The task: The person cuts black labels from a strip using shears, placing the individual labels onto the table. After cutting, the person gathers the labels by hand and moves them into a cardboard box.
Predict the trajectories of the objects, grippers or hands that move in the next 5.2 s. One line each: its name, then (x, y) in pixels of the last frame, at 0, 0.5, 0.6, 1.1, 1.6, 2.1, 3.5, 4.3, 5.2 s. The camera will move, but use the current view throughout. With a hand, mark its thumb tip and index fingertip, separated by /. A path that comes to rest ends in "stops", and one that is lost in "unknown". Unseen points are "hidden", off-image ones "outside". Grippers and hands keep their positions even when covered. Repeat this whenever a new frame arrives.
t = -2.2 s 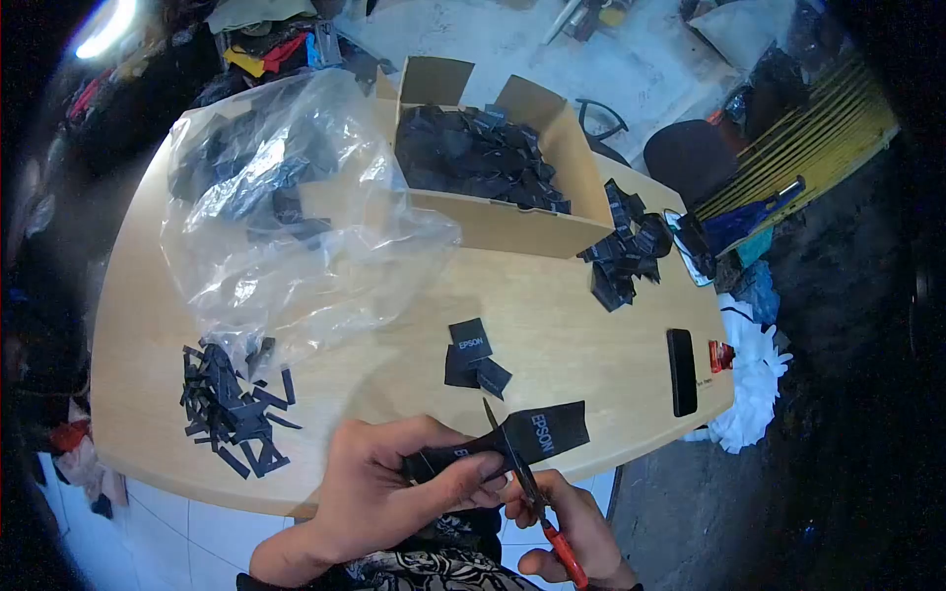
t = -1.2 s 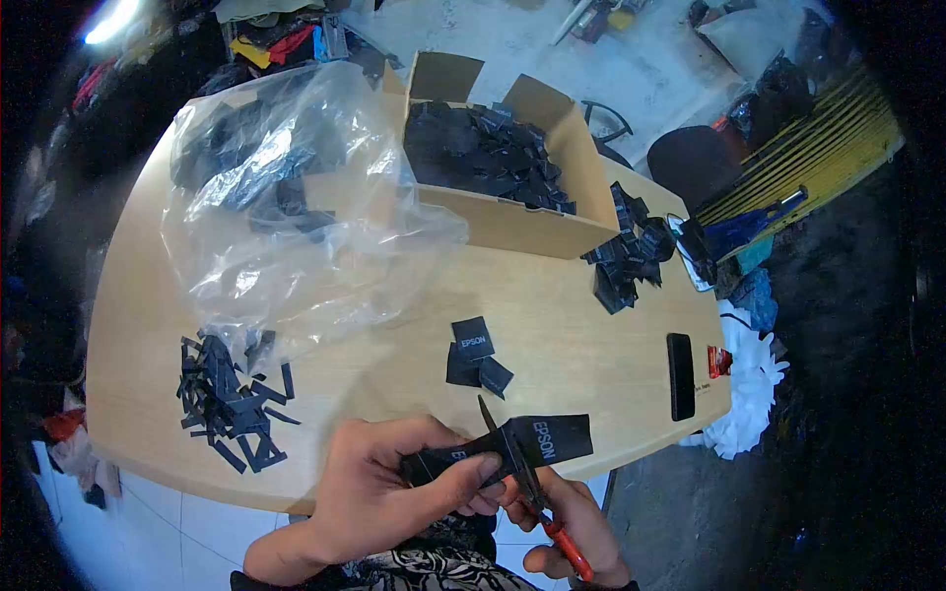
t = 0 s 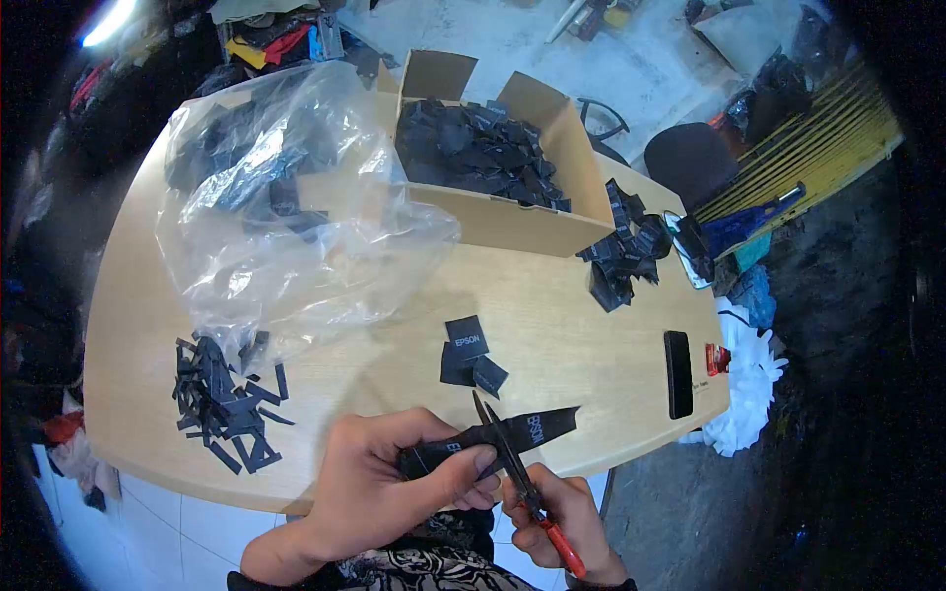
orange-handled shears: (529, 495) (531, 496) (532, 495) (535, 486) (535, 475) (601, 424) (581, 435) (618, 416) (575, 423)
short black EPSON label strip: (455, 449) (459, 451) (460, 449) (463, 431) (464, 420) (386, 438) (492, 434) (508, 422) (450, 432)
black EPSON label: hidden hidden hidden (489, 373) (479, 363) (446, 305) stops
left hand: (477, 458)/(474, 458) (484, 460)/(480, 460) (483, 458)/(479, 458) (493, 440)/(491, 443) (498, 428)/(488, 434) (392, 461)/(394, 446) (474, 440)/(475, 427) (477, 456)/(475, 393) (460, 440)/(466, 419)
right hand: (488, 543)/(504, 492) (490, 537)/(504, 498) (491, 534)/(507, 497) (505, 510)/(515, 494) (509, 491)/(519, 484) (618, 453)/(574, 436) (513, 469)/(546, 427) (528, 423)/(570, 400) (483, 437)/(521, 409)

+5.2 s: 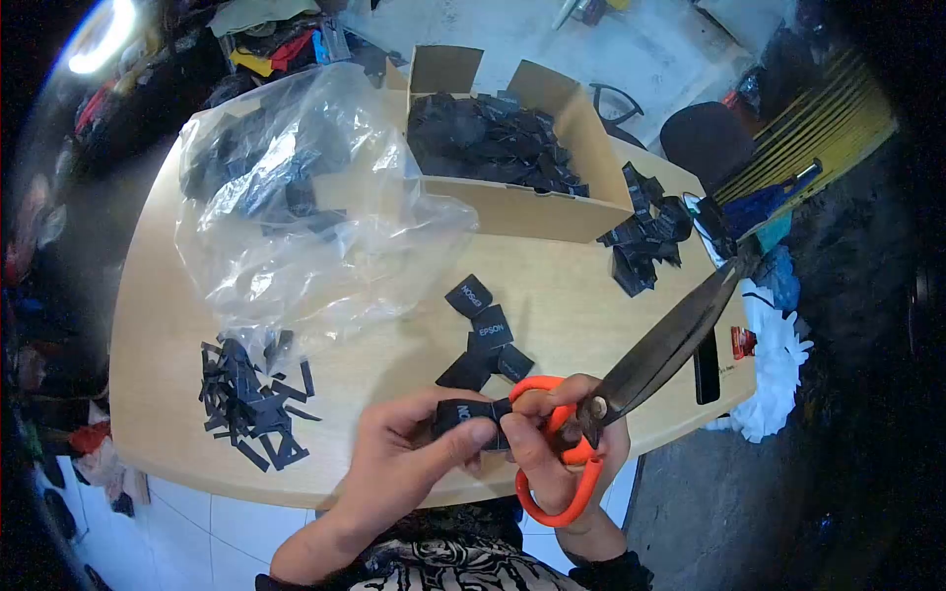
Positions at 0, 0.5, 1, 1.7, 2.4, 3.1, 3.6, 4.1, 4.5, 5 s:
orange-handled shears: (597, 409) (549, 417) (422, 478) (400, 487) (390, 483) (395, 480) (394, 482) (397, 483) (405, 484) (411, 486)
short black EPSON label strip: (473, 421) (429, 394) (336, 419) (318, 436) (316, 432) (316, 432) (312, 434) (310, 438) stops
left hand: (483, 429)/(489, 408) (431, 407)/(431, 389) (325, 442)/(319, 428) (308, 467)/(293, 457) (306, 456)/(292, 458) (304, 456)/(290, 458) (296, 459)/(288, 456) (295, 463)/(287, 460) (298, 467)/(285, 464) (299, 474)/(285, 463)
right hand: (506, 425)/(543, 396) (498, 479)/(523, 413) (385, 550)/(391, 464) (384, 583)/(379, 482) (382, 586)/(370, 474) (379, 570)/(379, 480) (374, 559)/(379, 478) (369, 552)/(374, 476) (387, 515)/(387, 492) (390, 516)/(390, 492)

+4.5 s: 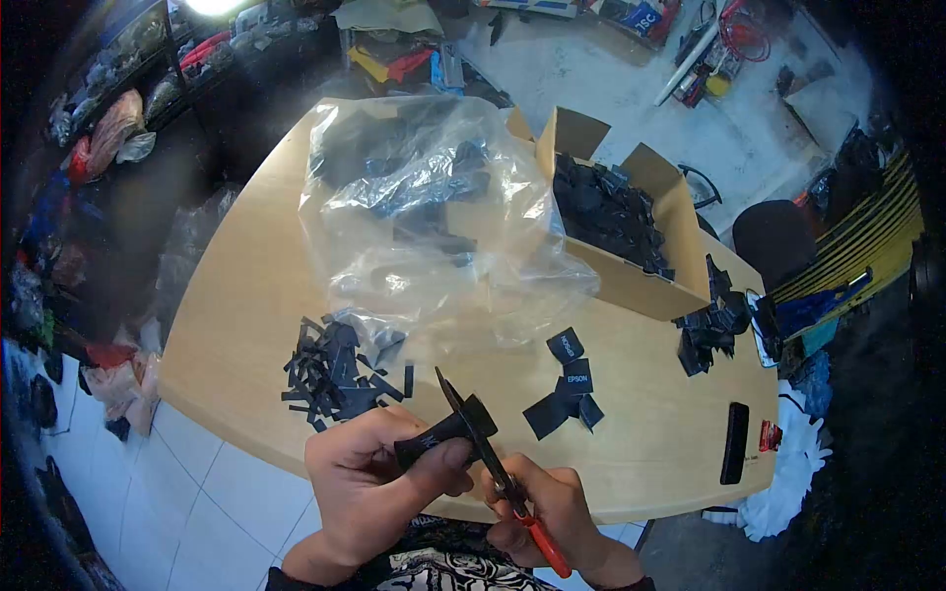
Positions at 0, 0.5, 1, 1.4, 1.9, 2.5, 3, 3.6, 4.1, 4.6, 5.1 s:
orange-handled shears: (508, 488) (511, 491) (462, 477) (406, 461) (416, 427) (633, 475) (705, 495) (696, 476) (713, 458) (716, 461) (803, 481)
short black EPSON label strip: (439, 434) (438, 437) (395, 429) (352, 421) (306, 383) (444, 381) (567, 394) (553, 417) stops
long black EPSON label strip: hidden hidden hidden hidden hidden hidden hidden hidden (727, 347) (774, 343) (807, 431)
left hand: (454, 452)/(439, 448) (456, 459)/(442, 447) (392, 435)/(382, 435) (331, 411)/(326, 412) (287, 373)/(293, 367) (468, 390)/(461, 358) (595, 402)/(591, 387) (683, 298)/(685, 289) (714, 368)/(722, 356) (777, 349)/(784, 339) (808, 425)/(810, 409)
right hand: (481, 513)/(491, 492) (481, 515)/(491, 493) (421, 515)/(441, 474) (363, 488)/(394, 460) (386, 472)/(416, 442) (616, 504)/(603, 473) (716, 508)/(677, 494) (728, 496)/(667, 478) (730, 473)/(696, 461) (732, 473)/(697, 462) (795, 498)/(789, 459)

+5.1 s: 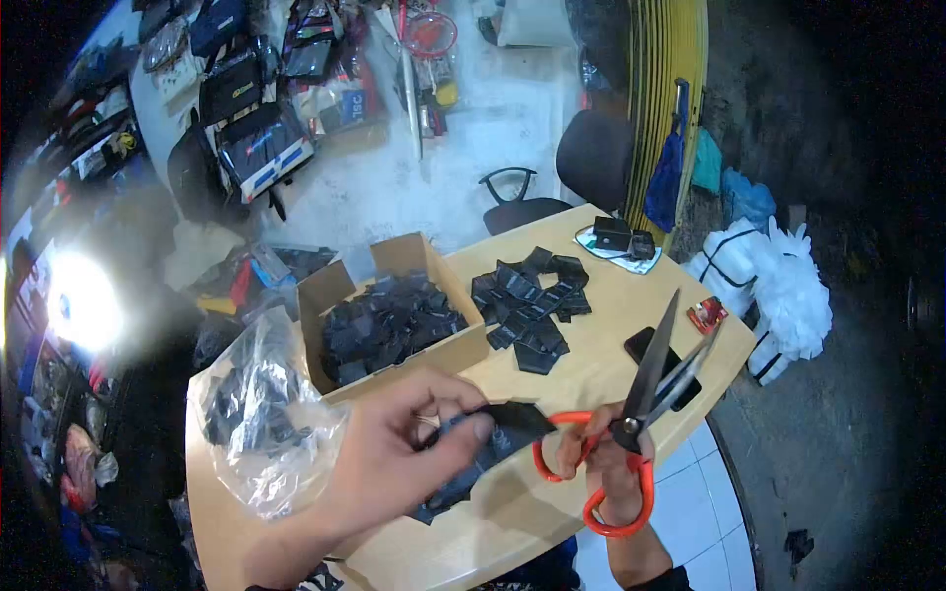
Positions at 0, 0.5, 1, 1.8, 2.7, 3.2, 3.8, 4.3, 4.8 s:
orange-handled shears: (628, 428) (439, 503) (339, 569) outside outside outside outside stops
long black EPSON label strip: (495, 428) (358, 548) outside outside outside stops
left hand: (484, 426)/(480, 407) (379, 562)/(375, 537) outside outside outside stops
right hand: (609, 466)/(591, 420) (390, 542)/(390, 508) outside/(331, 569) outside outside outside outside stops

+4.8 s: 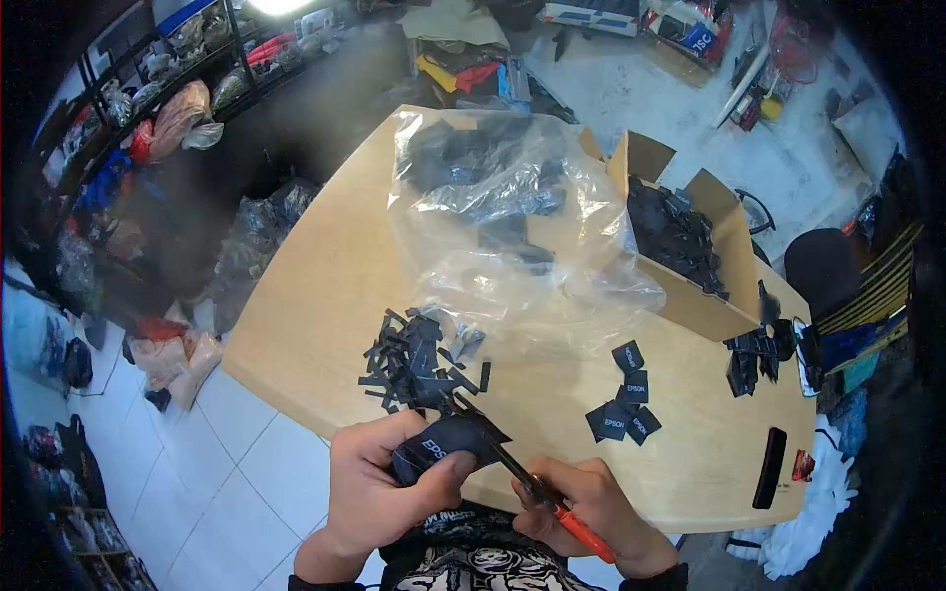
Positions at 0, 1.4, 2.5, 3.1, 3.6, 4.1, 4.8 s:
orange-handled shears: (535, 488) (503, 472) (602, 427) (740, 426) (710, 480) (669, 490) (655, 490)
long black EPSON label strip: (442, 446) (406, 433) (519, 453) (667, 443) (646, 408) (642, 421) (634, 427)
left hand: (464, 459)/(449, 466) (424, 448)/(415, 449) (533, 469)/(530, 465) (658, 459)/(647, 470) (652, 419)/(639, 433) (658, 434)/(644, 446) (658, 440)/(637, 453)
right hand: (503, 525)/(529, 496) (470, 505)/(486, 472) (548, 444)/(566, 424) (710, 431)/(721, 420) (721, 506)/(682, 489) (690, 521)/(637, 503) (639, 538)/(630, 488)

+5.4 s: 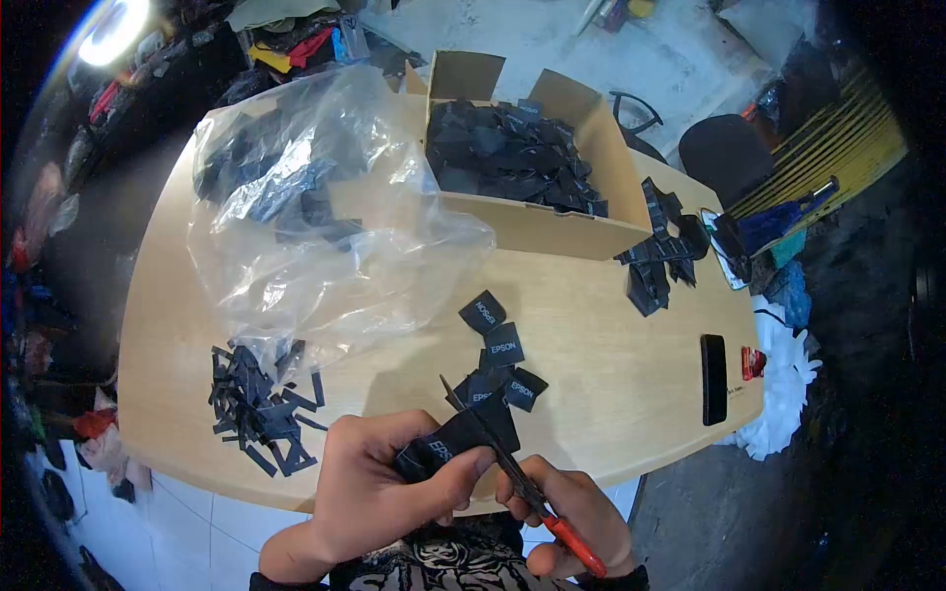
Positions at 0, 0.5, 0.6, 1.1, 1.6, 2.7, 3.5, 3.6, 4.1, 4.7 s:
orange-handled shears: (526, 489) (527, 490) (527, 491) (524, 492) (524, 492) (573, 445) (577, 444) (580, 441) (621, 410) (568, 499)
long black EPSON label strip: (445, 443) (442, 443) (443, 444) (438, 445) (436, 445) (406, 441) (485, 465) (489, 473) (504, 468) (478, 418)
black EPSON label: hidden hidden hidden hidden (479, 390) (495, 374) (495, 374) (495, 374) (495, 374) hidden
left hand: (483, 456)/(464, 473) (480, 455)/(462, 473) (480, 457)/(462, 475) (475, 459)/(453, 477) (473, 458)/(456, 475) (433, 449)/(414, 439) (504, 482)/(498, 483) (515, 491)/(508, 493) (497, 479)/(494, 493) (471, 437)/(469, 456)
right hand: (545, 574)/(508, 494) (501, 557)/(508, 492) (499, 556)/(508, 493) (497, 551)/(505, 496) (491, 548)/(504, 490) (547, 458)/(551, 457) (529, 475)/(553, 450) (513, 473)/(549, 439) (556, 436)/(586, 412) (558, 560)/(544, 495)

